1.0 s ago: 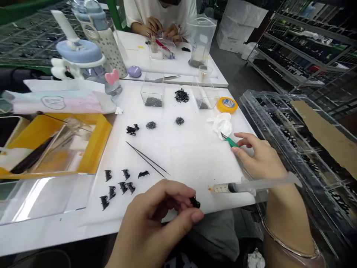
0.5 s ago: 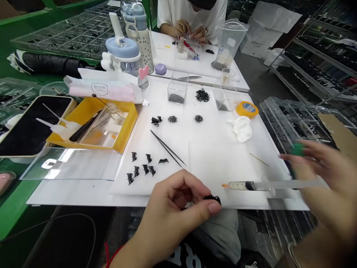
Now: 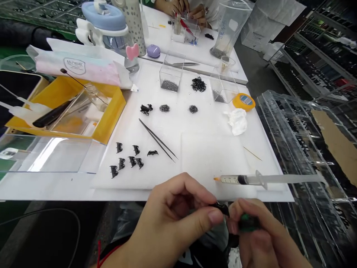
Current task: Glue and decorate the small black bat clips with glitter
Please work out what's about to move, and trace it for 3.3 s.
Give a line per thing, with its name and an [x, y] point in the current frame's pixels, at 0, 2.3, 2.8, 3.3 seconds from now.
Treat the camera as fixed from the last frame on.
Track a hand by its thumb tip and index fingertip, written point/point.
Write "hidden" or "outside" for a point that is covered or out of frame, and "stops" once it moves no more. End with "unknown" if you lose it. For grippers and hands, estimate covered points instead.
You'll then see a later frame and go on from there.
green-handled craft knife: [247, 222] hidden hidden [228, 209]
small black bat clip: [221, 209] [228, 217] [222, 203] [213, 205]
left hand: [230, 221]/[216, 211] [224, 223]/[210, 231] [219, 209]/[206, 226] [214, 214]/[212, 231]

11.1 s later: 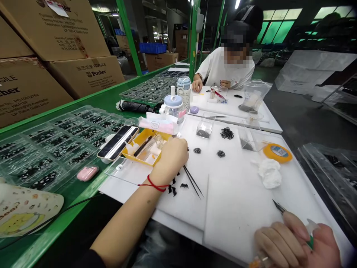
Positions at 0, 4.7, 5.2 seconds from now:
left hand: [188, 150]/[183, 150] [202, 195]/[198, 190] [182, 153]/[177, 152]

